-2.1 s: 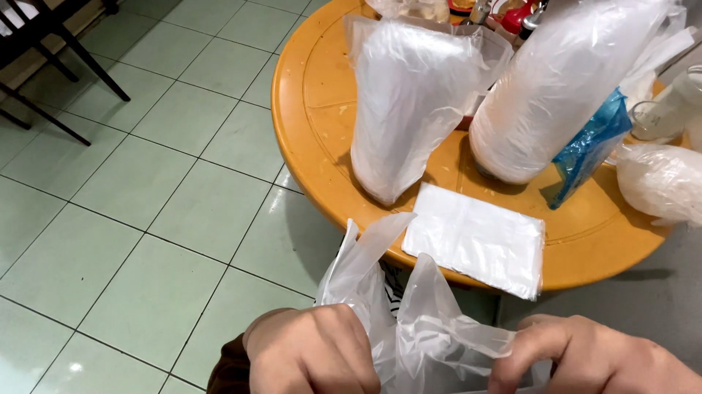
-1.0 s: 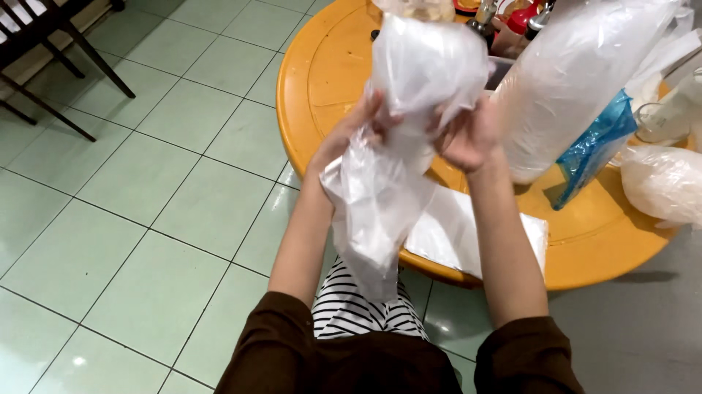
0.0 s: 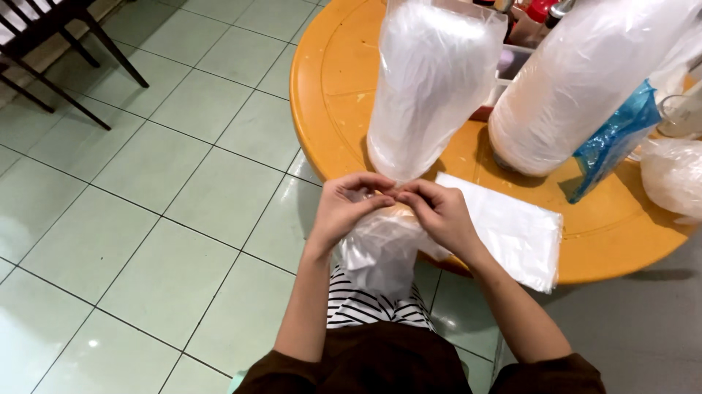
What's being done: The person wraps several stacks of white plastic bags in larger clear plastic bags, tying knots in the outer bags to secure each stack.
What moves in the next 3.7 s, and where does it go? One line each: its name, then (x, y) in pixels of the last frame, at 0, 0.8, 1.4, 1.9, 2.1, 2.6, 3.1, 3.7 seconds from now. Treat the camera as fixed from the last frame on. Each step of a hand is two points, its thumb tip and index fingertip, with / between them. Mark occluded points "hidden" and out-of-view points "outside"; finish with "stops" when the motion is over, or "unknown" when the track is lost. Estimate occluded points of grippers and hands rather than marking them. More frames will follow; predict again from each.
clear plastic bags: (384, 250) (398, 264) (428, 150) (378, 199) (372, 199) (362, 232) (362, 265) (362, 246)
left hand: (400, 204)/(394, 180) (391, 186)/(395, 191) (418, 126)/(411, 113) (394, 169)/(379, 128) (385, 178)/(370, 128) (381, 216)/(383, 209) (367, 169)/(369, 160) (347, 167)/(337, 158)
right hand: (399, 192)/(394, 194) (433, 180)/(422, 190) (556, 48)/(522, 31) (445, 120)/(427, 131) (432, 140)/(420, 148) (387, 253)/(390, 193) (371, 220)/(369, 184) (352, 156)/(347, 161)

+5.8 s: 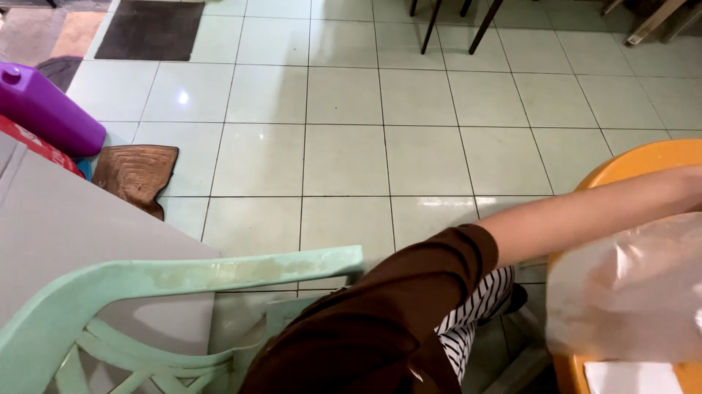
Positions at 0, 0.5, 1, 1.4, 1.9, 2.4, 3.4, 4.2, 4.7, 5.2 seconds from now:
clear plastic bags: hidden hidden (625, 306) (578, 313) (627, 371) (650, 378) (633, 388) outside outside outside

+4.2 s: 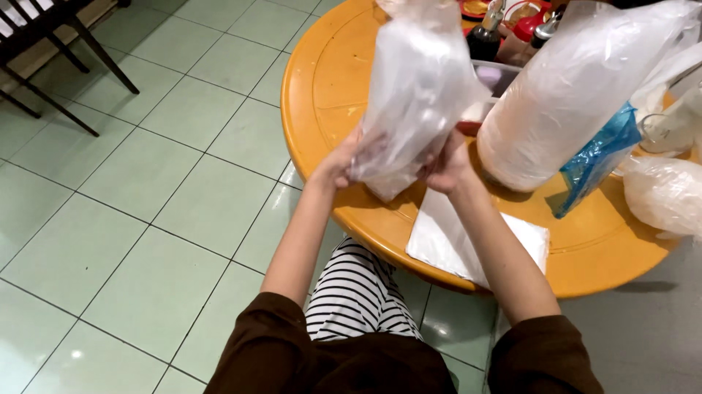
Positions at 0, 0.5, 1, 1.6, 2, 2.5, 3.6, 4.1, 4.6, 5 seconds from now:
clear plastic bags: (406, 120) (414, 222) (411, 266) (423, 231) (424, 224) (414, 219) (420, 78) hidden hidden hidden
left hand: (380, 121)/(374, 105) (399, 193)/(391, 197) (342, 204)/(372, 195) (382, 187)/(372, 160) (384, 181)/(379, 165) (384, 165)/(381, 160) (352, 82)/(399, 96) (372, 165)/(342, 137) (449, 188)/(451, 175) (464, 231)/(442, 154)
right hand: (440, 116)/(433, 131) (410, 235)/(390, 175) (402, 189)/(386, 160) (432, 165)/(418, 164) (421, 179)/(418, 152) (407, 160)/(406, 168) (454, 89)/(426, 95) (436, 197)/(440, 159) (478, 215)/(477, 218) (508, 189)/(501, 186)

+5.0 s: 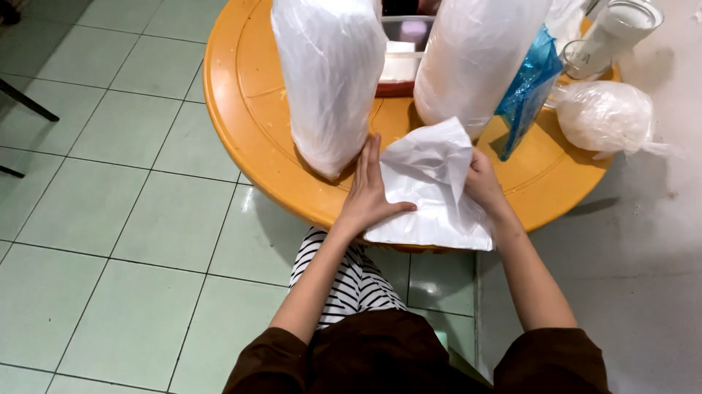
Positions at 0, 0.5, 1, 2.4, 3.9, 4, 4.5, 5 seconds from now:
bunch of translucent plastic bags: (430, 164) (434, 136) (538, 88) (345, 231) (360, 252) (359, 251) (366, 254) (315, 150)
left hand: (415, 207)/(378, 133) (401, 182)/(395, 172) (390, 178)/(357, 144) (327, 202)/(335, 180) (338, 191)/(335, 184) (332, 188)/(332, 183) (322, 190)/(325, 209) (274, 77)/(276, 98)
right hand: (452, 154)/(446, 153) (483, 99)/(474, 97) (602, 50)/(607, 37) (379, 192)/(386, 210) (375, 168)/(378, 191) (369, 174)/(371, 194) (385, 157)/(378, 173) (369, 79)/(339, 80)

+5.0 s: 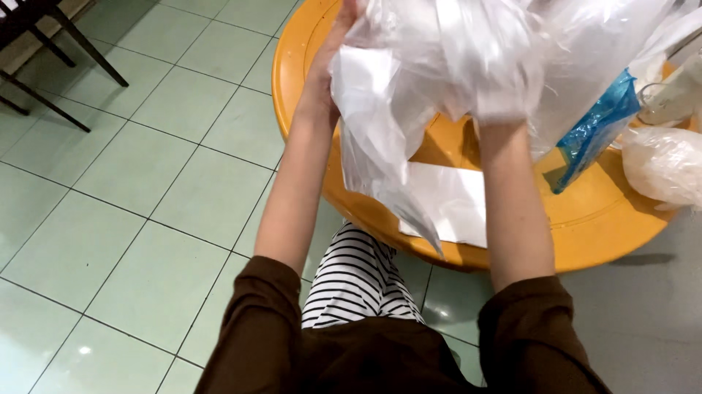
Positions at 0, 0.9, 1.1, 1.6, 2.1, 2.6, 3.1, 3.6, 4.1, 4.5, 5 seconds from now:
bunch of translucent plastic bags: (375, 142) (353, 253) (327, 221) (323, 218) (305, 225) (303, 242) (313, 250) (355, 253) (325, 250) (266, 253) (353, 194)
single clear plastic bag: (466, 55) (424, 123) (427, 125) (438, 125) (415, 167) (397, 220) (384, 237) (412, 241) (383, 216) (388, 172) (416, 60)
left hand: (353, 68)/(348, 88) (378, 190)/(361, 161) (397, 184)/(390, 155) (425, 196)/(423, 173) (395, 202)/(398, 197) (384, 197)/(385, 194) (375, 202)/(379, 211) (414, 220)/(391, 226) (330, 158)/(343, 177) (334, 192)/(311, 218) (377, 57)/(372, 31)
right hand: (442, 82)/(410, 80) (478, 142)/(468, 122) (460, 162)/(490, 125) (466, 240)/(457, 164) (420, 223)/(442, 175) (427, 201)/(422, 192) (399, 206)/(403, 207) (454, 158)/(445, 164) (411, 194)/(382, 167) (436, 103)/(429, 114) (504, 4)/outside

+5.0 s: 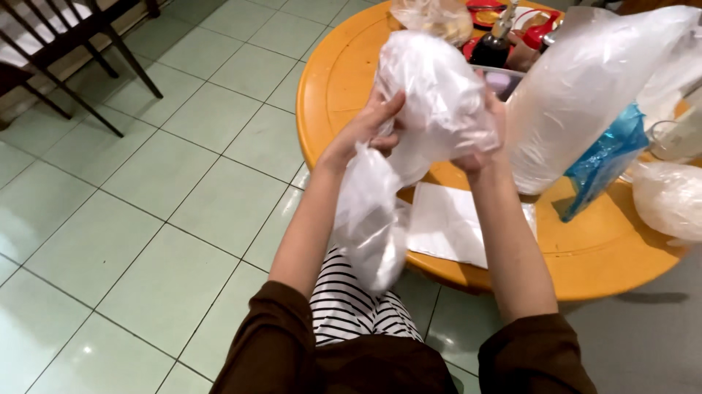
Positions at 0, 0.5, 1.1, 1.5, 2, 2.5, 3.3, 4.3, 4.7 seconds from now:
bunch of translucent plastic bags: (370, 219) (363, 198) (343, 234) (350, 250) (406, 262) (402, 284) (403, 310) (429, 317) (427, 318)
single clear plastic bag: (437, 96) (435, 101) (422, 116) (417, 118) (426, 109) stops
left hand: (400, 93)/(396, 68) (408, 97)/(400, 70) (390, 166)/(387, 148) (382, 170)/(359, 150) (420, 235)/(408, 196) (407, 223)/(405, 216) (410, 226)/(397, 242) (417, 233)/(416, 245) (379, 208)/(373, 236)
right hand: (523, 50)/(480, 40) (482, 79)/(452, 84) (438, 142)/(418, 153) (431, 171)/(441, 159) (424, 222)/(421, 242) (423, 223)/(415, 227) (416, 229)/(409, 233) (436, 215)/(427, 224) (424, 250)/(413, 241)

